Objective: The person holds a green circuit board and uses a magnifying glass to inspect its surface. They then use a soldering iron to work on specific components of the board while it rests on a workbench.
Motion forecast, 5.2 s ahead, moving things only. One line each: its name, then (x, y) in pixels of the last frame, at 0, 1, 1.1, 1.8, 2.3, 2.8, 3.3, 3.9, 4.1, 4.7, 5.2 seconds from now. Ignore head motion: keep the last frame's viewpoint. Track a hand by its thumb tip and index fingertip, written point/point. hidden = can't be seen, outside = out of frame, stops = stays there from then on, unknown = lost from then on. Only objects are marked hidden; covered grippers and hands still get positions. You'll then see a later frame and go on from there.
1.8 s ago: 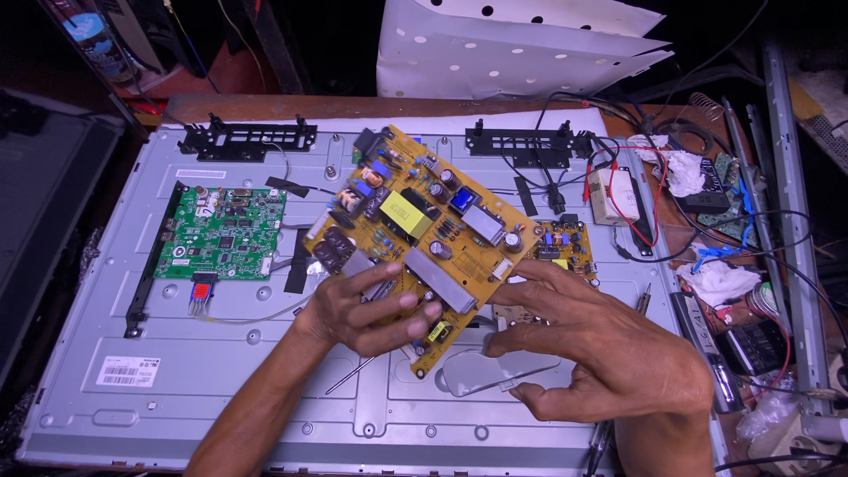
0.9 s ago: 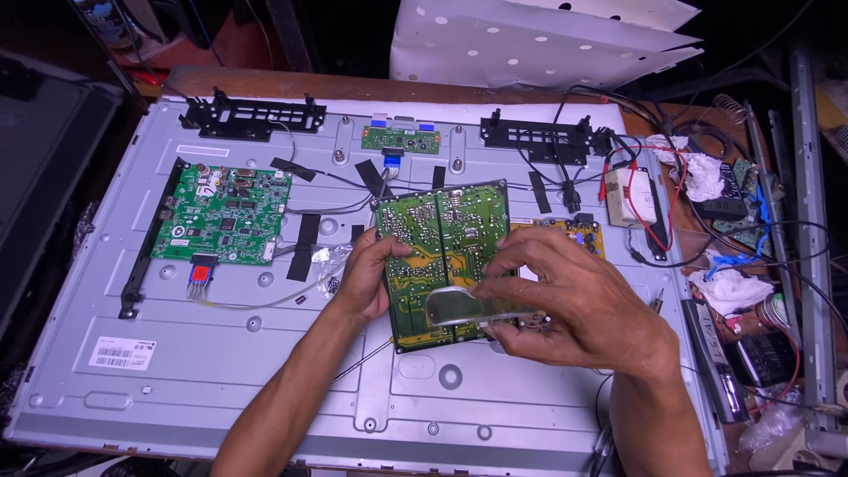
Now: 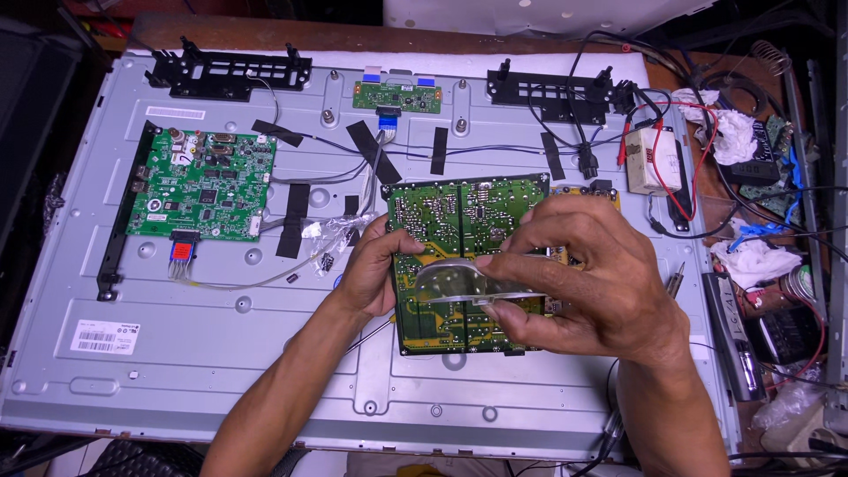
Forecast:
green circuit board with yellow component side: (470, 265) (481, 278) (481, 278) (483, 280) (485, 282) (487, 284) (501, 304) (497, 285) (499, 282) (483, 283) (478, 338)
clear magnifying lens: (474, 282) (489, 291) (486, 291) (487, 292) (493, 296) (498, 303) (511, 311) (503, 290) (504, 290) (492, 304) (478, 316)
left hand: (423, 254)/(418, 234) (431, 261)/(433, 236) (431, 261)/(435, 236) (432, 263)/(439, 239) (436, 264)/(438, 239) (437, 262)/(428, 242) (444, 276)/(436, 257) (428, 257)/(435, 249) (422, 232)/(425, 226) (414, 250)/(392, 202) (417, 259)/(424, 237)
right hand: (491, 305)/(492, 272) (506, 319)/(505, 276) (501, 319)/(501, 278) (503, 318)/(504, 277) (507, 323)/(509, 284) (510, 333)/(511, 289) (520, 347)/(523, 295) (506, 331)/(509, 278) (506, 329)/(514, 275) (494, 344)/(500, 287) (484, 354)/(488, 305)

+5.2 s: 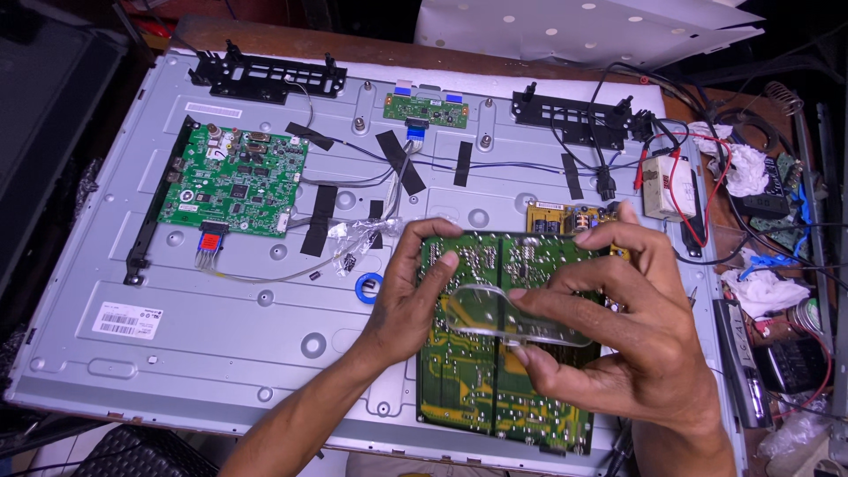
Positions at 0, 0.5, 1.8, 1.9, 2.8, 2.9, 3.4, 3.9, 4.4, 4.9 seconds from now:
green circuit board with yellow component side: (509, 338) (505, 338) (506, 311) (508, 313) (507, 323) (507, 320) (505, 315) stops
clear magnifying lens: (514, 315) (538, 344) (524, 306) (524, 310) (539, 330) (542, 336) (538, 333) (538, 338) stops
left hand: (450, 260)/(456, 239) (458, 264)/(460, 241) (467, 247)/(452, 221) (467, 249)/(453, 221) (471, 250)/(457, 226) (468, 247)/(455, 224) stops
right hand: (518, 352)/(525, 305) (544, 380)/(548, 330) (532, 339)/(535, 300) (536, 342)/(537, 303) (554, 364)/(550, 315) (552, 372)/(551, 320) (549, 371)/(545, 319) (552, 380)/(548, 326) (550, 383)/(546, 326) (550, 387)/(545, 329)

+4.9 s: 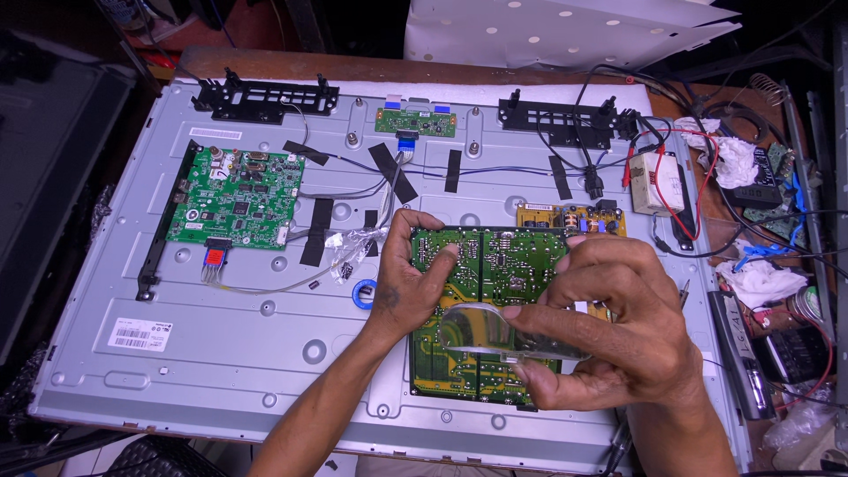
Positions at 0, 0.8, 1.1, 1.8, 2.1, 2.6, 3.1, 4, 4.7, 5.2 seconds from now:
green circuit board with yellow component side: (486, 314) (484, 311) (485, 312) (485, 313) (484, 314) (483, 314) (482, 314) (379, 256) (472, 308) (488, 322)
clear magnifying lens: (506, 333) (502, 339) (501, 336) (496, 335) (494, 334) (494, 332) (492, 334) (475, 351) hidden hidden
soldering iron: (684, 297) (684, 297) (684, 297) (684, 297) (684, 297) (684, 297) (684, 297) (684, 297) (684, 297) (697, 434)
left hand: (448, 252)/(437, 234) (445, 254)/(430, 241) (448, 258)/(433, 244) (440, 257)/(430, 243) (440, 259)/(428, 245) (440, 257)/(430, 243) (439, 257)/(430, 244) (321, 215)/(300, 195) (434, 246)/(423, 228) (455, 259)/(448, 240)
right hand: (519, 374)/(513, 320) (511, 372)/(507, 326) (510, 372)/(506, 325) (504, 369)/(503, 324) (503, 367)/(500, 322) (503, 365)/(499, 321) (500, 367)/(499, 323) (478, 388)/(479, 351) (663, 427)/(646, 373) (654, 410)/(647, 376)

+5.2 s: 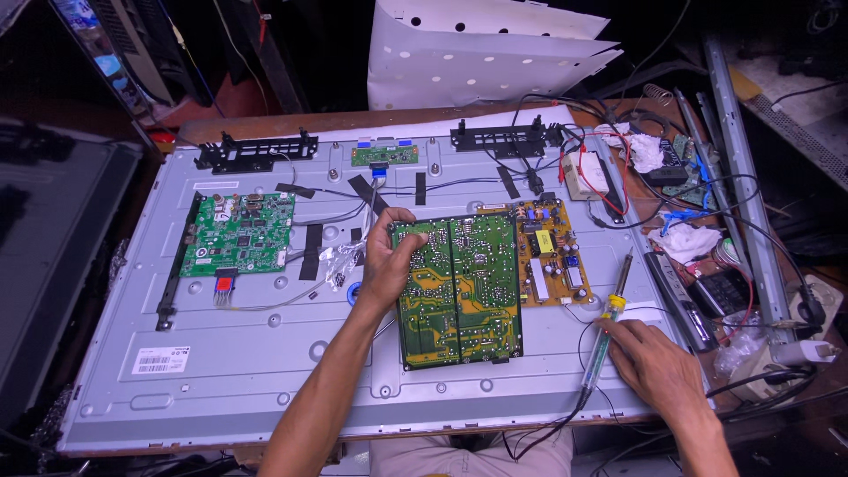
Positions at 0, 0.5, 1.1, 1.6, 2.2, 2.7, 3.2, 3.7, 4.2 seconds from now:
soldering iron: (608, 322) (640, 353) (505, 348) (500, 347) (500, 350) (506, 345) (534, 343) (500, 344) (488, 342)
left hand: (424, 244)/(416, 230) (430, 252)/(422, 240) (430, 257)/(422, 244) (430, 256)/(423, 244) (432, 257)/(424, 245) (437, 258)/(429, 246) (433, 255)/(426, 243) (429, 255)/(420, 244) (426, 256)/(418, 245)
right hand: (613, 356)/(602, 329) (634, 390)/(653, 387) (512, 385)/(519, 360) (509, 387)/(515, 360) (507, 387)/(513, 361) (518, 379)/(526, 361) (551, 375)/(562, 351) (517, 380)/(525, 358) (508, 377)/(517, 354)

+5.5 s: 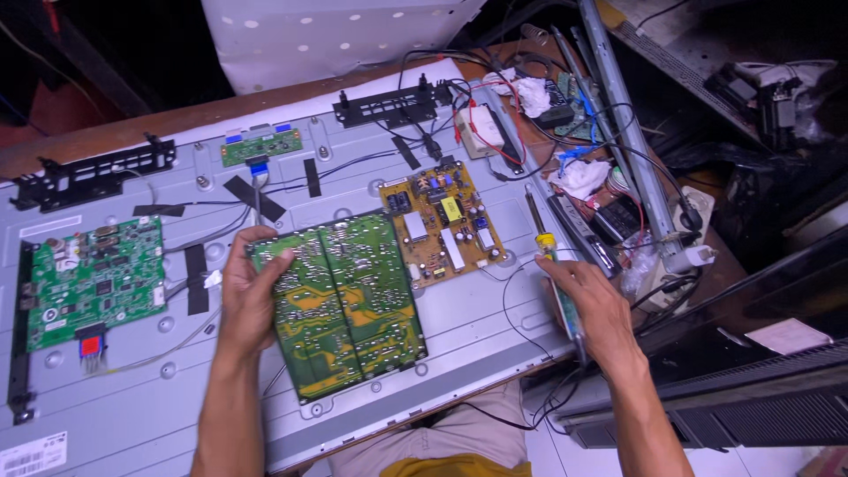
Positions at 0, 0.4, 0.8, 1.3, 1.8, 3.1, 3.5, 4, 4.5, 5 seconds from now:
green circuit board with yellow component side: (339, 305) (306, 285) (229, 320) (246, 320) (263, 311) (273, 310) stops
soldering iron: (551, 262) (546, 262) (530, 261) (529, 253) stops
yellow and black screwdriver: hidden (389, 275) (389, 275) (326, 304) (442, 217) (461, 263) (482, 252) (457, 251) (428, 251) (424, 235)
left hand: (291, 257)/(275, 238) (261, 238)/(256, 221) (177, 276)/(176, 262) (203, 274)/(202, 253) (226, 270)/(227, 248) (400, 282)/(398, 277) (400, 281)/(397, 278) (399, 284)/(403, 266) (403, 288)/(417, 287) (414, 286)/(420, 284)
right hand: (555, 290)/(542, 272) (558, 302)/(531, 273) (565, 292)/(538, 258) (359, 292)/(344, 295) (433, 234)/(424, 223) (421, 287)/(412, 273) (420, 285)/(413, 271) (432, 214)/(416, 229) (448, 211)/(430, 230) (432, 233)/(415, 231)

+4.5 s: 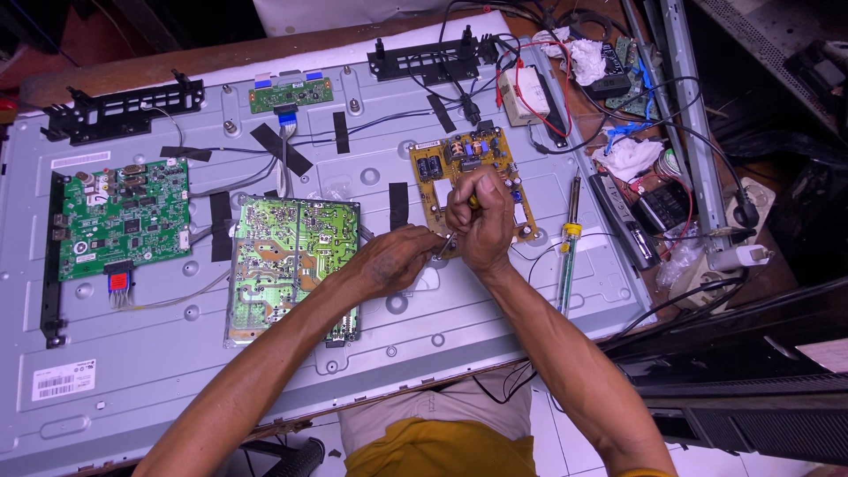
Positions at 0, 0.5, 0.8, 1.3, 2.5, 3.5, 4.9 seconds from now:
yellow and black screwdriver: (458, 225) (457, 208) (439, 201) (455, 203) (463, 215) (532, 177) (422, 73)
left hand: (427, 261)/(442, 261) (439, 260)/(445, 258) (438, 256)/(433, 262) (445, 252)/(440, 256) (440, 271)/(430, 265) (449, 284)/(449, 282) (394, 154)/(406, 147)
right hand: (486, 185)/(464, 203) (467, 208)/(448, 203) (453, 198)/(431, 202) (493, 202)/(437, 192) (486, 207)/(445, 232) (584, 166)/(525, 154) (439, 55)/(415, 73)

